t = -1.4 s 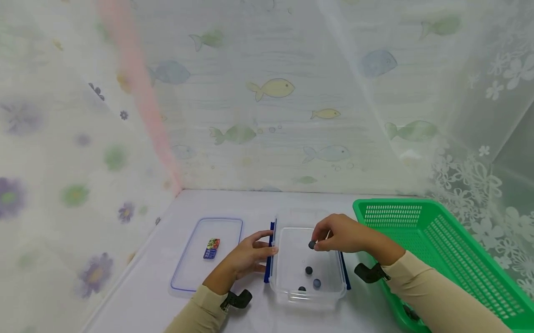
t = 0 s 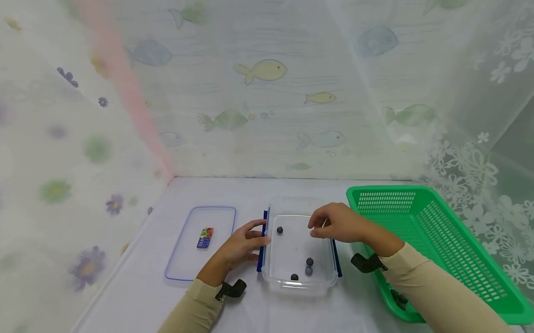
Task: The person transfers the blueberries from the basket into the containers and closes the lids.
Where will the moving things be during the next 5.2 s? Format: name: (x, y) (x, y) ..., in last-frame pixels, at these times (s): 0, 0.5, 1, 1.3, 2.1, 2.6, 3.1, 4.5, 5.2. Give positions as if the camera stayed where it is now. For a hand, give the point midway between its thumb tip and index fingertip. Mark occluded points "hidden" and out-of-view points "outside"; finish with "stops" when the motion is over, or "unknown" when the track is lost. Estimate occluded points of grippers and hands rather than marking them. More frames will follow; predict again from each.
blueberry: hidden hidden hidden hidden hidden hidden (375, 269) (366, 237) (343, 227)
right hand: (309, 232) (337, 235) (363, 240) (373, 248) (381, 272) (371, 265) (374, 268) (366, 238) (345, 228)

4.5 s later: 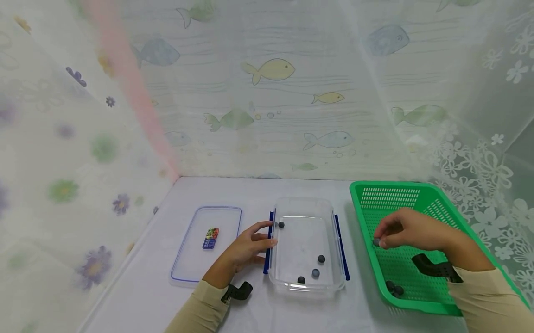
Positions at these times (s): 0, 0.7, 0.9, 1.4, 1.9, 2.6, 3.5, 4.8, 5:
blueberry: (377, 241) (354, 231) (347, 230) (335, 231) (317, 240) stops
right hand: (375, 241) (353, 231) (347, 231) (335, 231) (330, 229) (336, 229) (358, 238) (383, 262) (382, 265)

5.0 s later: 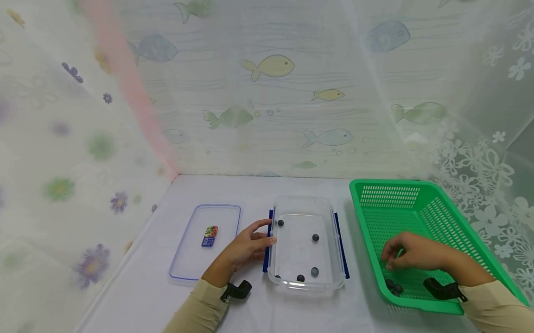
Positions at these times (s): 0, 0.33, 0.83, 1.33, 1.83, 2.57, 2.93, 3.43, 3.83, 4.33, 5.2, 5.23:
blueberry: hidden hidden hidden (392, 285) (391, 281) (387, 268) (383, 259) (378, 248) (368, 239) (343, 234) (324, 244) (277, 265)
right hand: (382, 264) (383, 268) (383, 276) (386, 282) (385, 278) (383, 265) (381, 259) (377, 248) (367, 241) (342, 235) (326, 237) (326, 237)

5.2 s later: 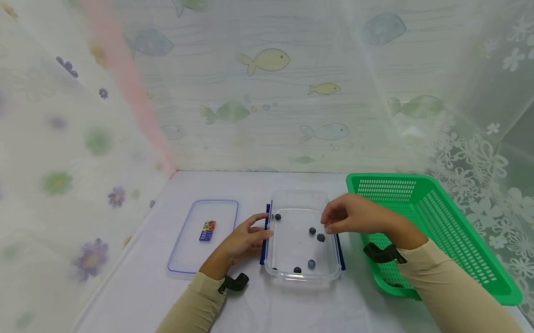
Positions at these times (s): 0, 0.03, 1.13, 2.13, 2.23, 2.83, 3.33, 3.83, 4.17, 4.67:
blueberry: (321, 238) (274, 259) stops
blueberry: hidden hidden hidden hidden hidden hidden hidden hidden (386, 276) (383, 263)
right hand: (323, 230) (323, 230) (351, 233) (381, 250) (381, 254) (380, 267) (381, 273) stops

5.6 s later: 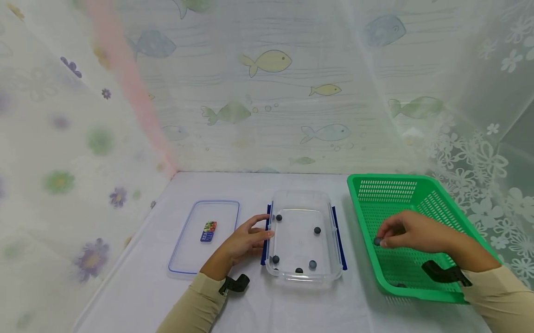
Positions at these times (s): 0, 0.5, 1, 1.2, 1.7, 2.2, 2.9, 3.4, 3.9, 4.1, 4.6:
blueberry: (378, 241) (368, 234) (346, 228) (339, 226) (329, 225) (323, 222) (279, 223) stops
right hand: (377, 243) (367, 235) (346, 229) (339, 228) (329, 228) (323, 225) (325, 226) (338, 230) (354, 234) (361, 236) (378, 244)

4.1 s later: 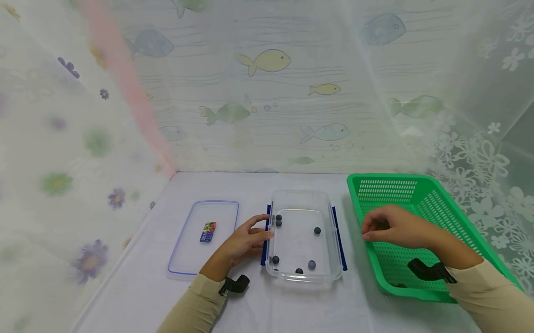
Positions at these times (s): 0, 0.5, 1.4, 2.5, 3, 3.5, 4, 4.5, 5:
blueberry: (401, 286) (401, 286) (401, 286) (401, 286) (396, 286) (394, 285) (393, 281) (391, 267) (382, 248)
right hand: (361, 236) (378, 244) (385, 269) (391, 282) (388, 283) (389, 283) (388, 278) (384, 264) (376, 246)

